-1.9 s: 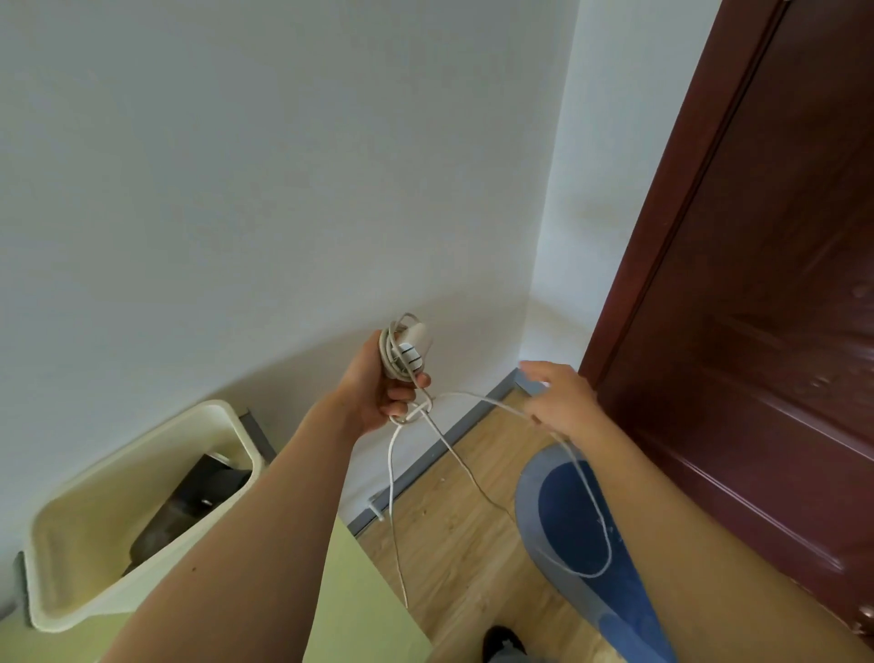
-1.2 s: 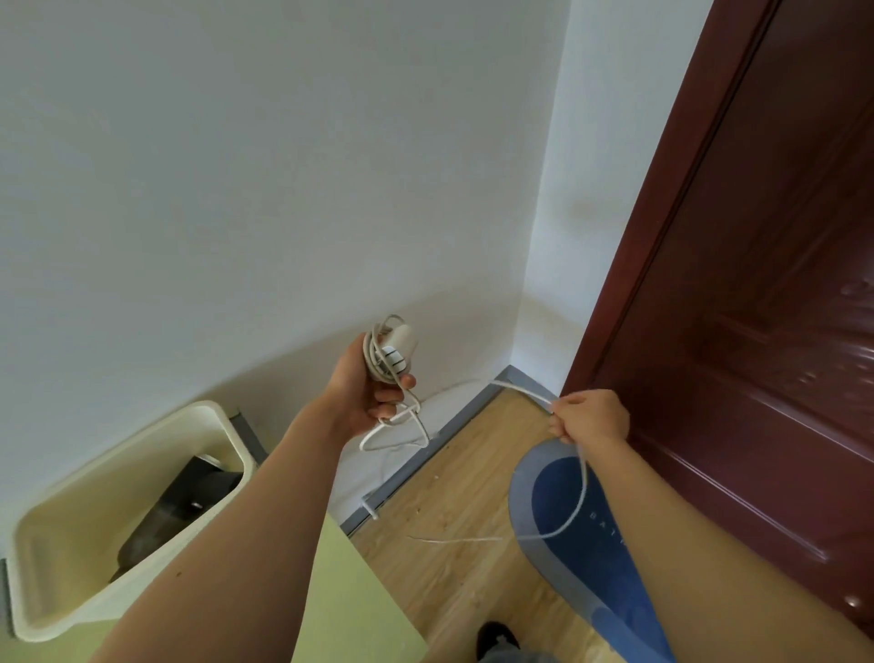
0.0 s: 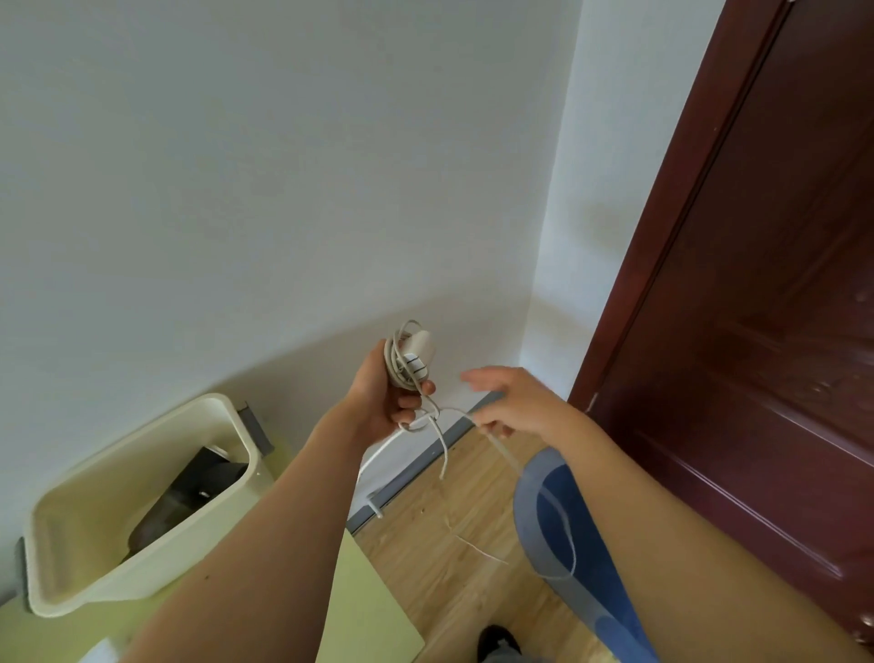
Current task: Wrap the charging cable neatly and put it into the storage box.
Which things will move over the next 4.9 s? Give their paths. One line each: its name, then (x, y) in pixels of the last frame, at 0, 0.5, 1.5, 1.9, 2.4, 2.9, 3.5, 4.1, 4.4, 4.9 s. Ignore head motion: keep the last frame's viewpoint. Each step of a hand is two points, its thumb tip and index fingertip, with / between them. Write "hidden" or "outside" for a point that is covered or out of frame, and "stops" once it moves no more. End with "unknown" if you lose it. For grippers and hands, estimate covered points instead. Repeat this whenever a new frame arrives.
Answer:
white charger with cable: (408, 357) (407, 358) (395, 351) (413, 334) (360, 333) (417, 333) (438, 415) (430, 432) (408, 397) (434, 406)
left hand: (403, 349)/(422, 369) (404, 348)/(421, 372) (385, 335)/(410, 358) (396, 327)/(430, 334) (344, 330)/(374, 328) (399, 316)/(423, 336) (438, 390)/(447, 410) (439, 405)/(416, 424) (402, 368)/(398, 400) (433, 388)/(445, 407)
right hand: (478, 419)/(460, 378) (530, 404)/(529, 404) (496, 377)/(488, 386) (432, 426)/(423, 390) (481, 440)/(501, 436) (432, 391)/(428, 393) (455, 426)/(467, 434) (460, 380)/(451, 393) (431, 401)/(428, 416) (434, 459)/(440, 469)

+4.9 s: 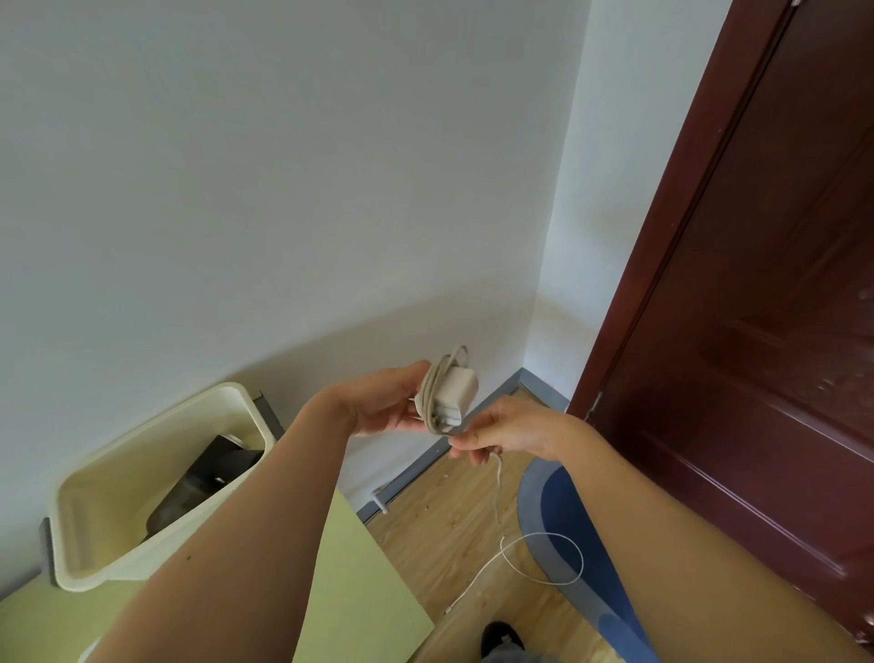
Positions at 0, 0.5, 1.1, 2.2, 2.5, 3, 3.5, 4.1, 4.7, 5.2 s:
white charger with cable: (447, 394) (445, 439) (425, 364) (423, 357) (431, 356) (449, 425) (433, 363) (454, 387) (420, 385) (422, 353)
left hand: (445, 376)/(457, 394) (461, 411)/(435, 432) (413, 346)/(437, 367) (406, 335)/(432, 363) (425, 330)/(448, 363) (461, 393)/(454, 424) (420, 335)/(437, 371) (457, 360)/(473, 386) (420, 352)/(416, 383) (423, 332)/(441, 363)
right hand: (446, 444)/(451, 454) (477, 385)/(484, 388) (437, 402)/(431, 421) (444, 368)/(440, 386) (449, 414)/(449, 420) (483, 387)/(480, 379) (450, 364)/(445, 384) (464, 418)/(472, 427) (460, 347)/(460, 366) (429, 402)/(424, 411)

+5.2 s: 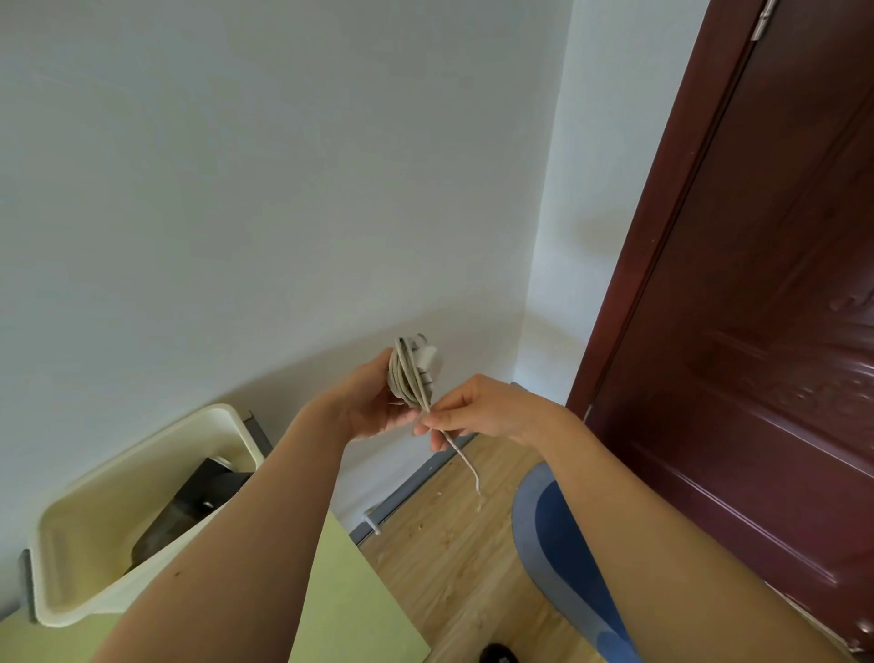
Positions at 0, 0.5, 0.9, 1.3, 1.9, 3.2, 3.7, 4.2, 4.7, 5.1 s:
white charger with cable: (412, 370) (437, 440) (413, 403) (404, 372) (438, 434) (401, 356) (434, 391) (422, 407) (412, 384) (410, 373)
left hand: (413, 350)/(431, 380) (447, 414)/(443, 440) (410, 371)/(410, 401) (399, 353)/(419, 380) (442, 410)/(448, 428) (399, 334)/(416, 358) (439, 363)/(444, 400) (426, 383)/(429, 410) (408, 361)/(414, 389) (405, 355)/(421, 376)
right hand: (421, 420)/(415, 428) (473, 421)/(472, 428) (446, 379)/(442, 397) (417, 422)/(410, 429) (471, 420)/(466, 426) (410, 398)/(409, 401) (460, 407)/(464, 408) (477, 363)/(471, 361) (455, 365)/(451, 363) (459, 345)/(446, 346)

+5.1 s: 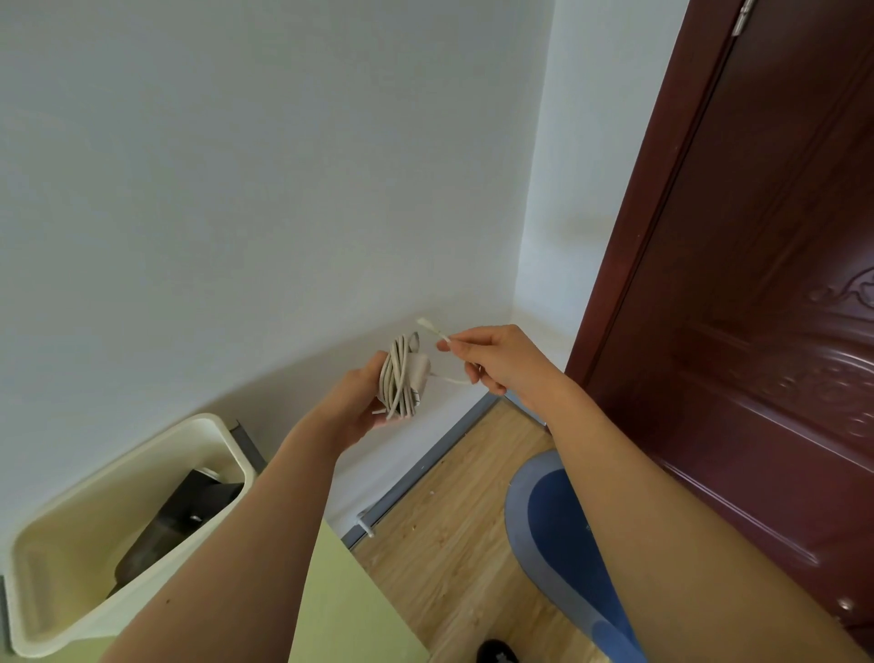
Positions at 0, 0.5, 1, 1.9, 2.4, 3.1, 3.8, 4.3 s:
white charger with cable: (403, 376) (407, 380) (418, 391) (415, 431) (362, 370) (227, 398) (135, 506) (152, 537)
left hand: (397, 358)/(413, 379) (401, 361)/(414, 384) (415, 368)/(427, 393) (420, 404)/(411, 427) (347, 352)/(356, 366) (217, 379)/(207, 405) (80, 495)/(102, 519) (106, 538)/(99, 571)
right hand: (452, 346)/(439, 348) (456, 358)/(451, 362) (448, 356)/(447, 356) (450, 320)/(449, 330) (410, 356)/(400, 348) (226, 421)/(254, 396) (144, 484)/(143, 450) (170, 508)/(165, 504)

